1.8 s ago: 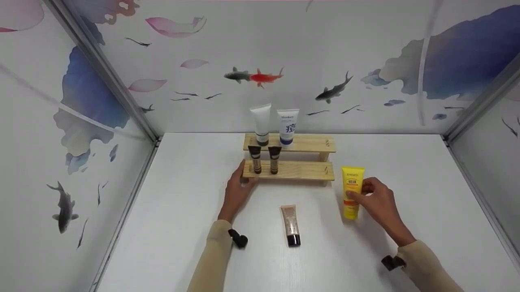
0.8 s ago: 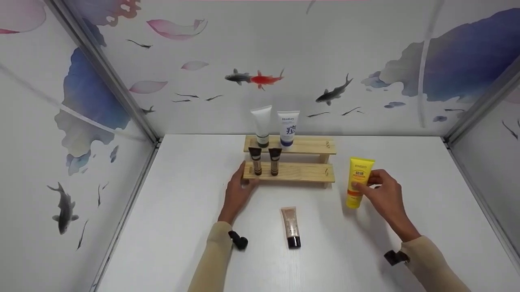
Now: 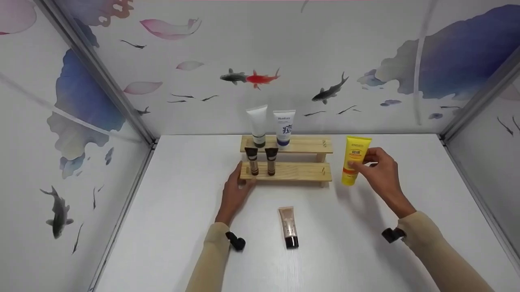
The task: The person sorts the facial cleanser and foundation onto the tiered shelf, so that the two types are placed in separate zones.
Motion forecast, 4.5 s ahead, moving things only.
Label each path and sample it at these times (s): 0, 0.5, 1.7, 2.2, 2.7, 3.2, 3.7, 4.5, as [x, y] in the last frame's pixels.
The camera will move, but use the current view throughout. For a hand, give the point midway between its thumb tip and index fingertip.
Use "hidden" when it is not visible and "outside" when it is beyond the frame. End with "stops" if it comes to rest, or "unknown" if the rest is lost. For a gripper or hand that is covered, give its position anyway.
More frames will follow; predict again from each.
yellow facial cleanser tube: [353, 160] [353, 149] [340, 139] [331, 135] [322, 133] [316, 131] stops
right hand: [358, 158] [356, 148] [343, 138] [336, 133] [326, 132] [320, 129] [318, 129] [322, 135]

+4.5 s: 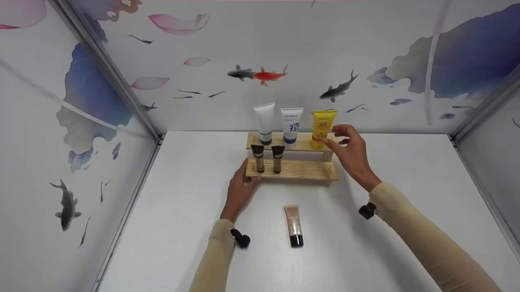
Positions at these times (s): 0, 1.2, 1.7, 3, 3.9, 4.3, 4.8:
right hand: [330, 134] [321, 181] [317, 190] [307, 209] [297, 214] [295, 218] [294, 219]

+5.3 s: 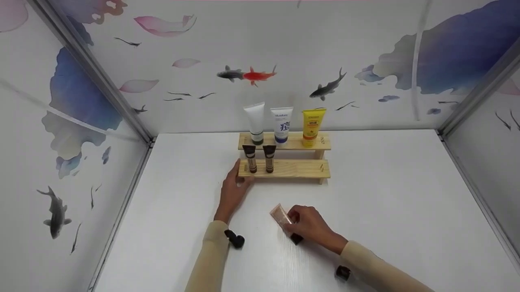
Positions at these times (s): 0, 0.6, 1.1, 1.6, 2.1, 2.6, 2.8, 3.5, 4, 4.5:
beige foundation tube with black cap: [287, 224] [296, 214] [305, 202] [311, 192] [316, 180] [314, 166] [311, 165] [297, 160] stops
right hand: [290, 223] [299, 213] [309, 202] [314, 191] [320, 179] [319, 167] [316, 165] [301, 160] stops

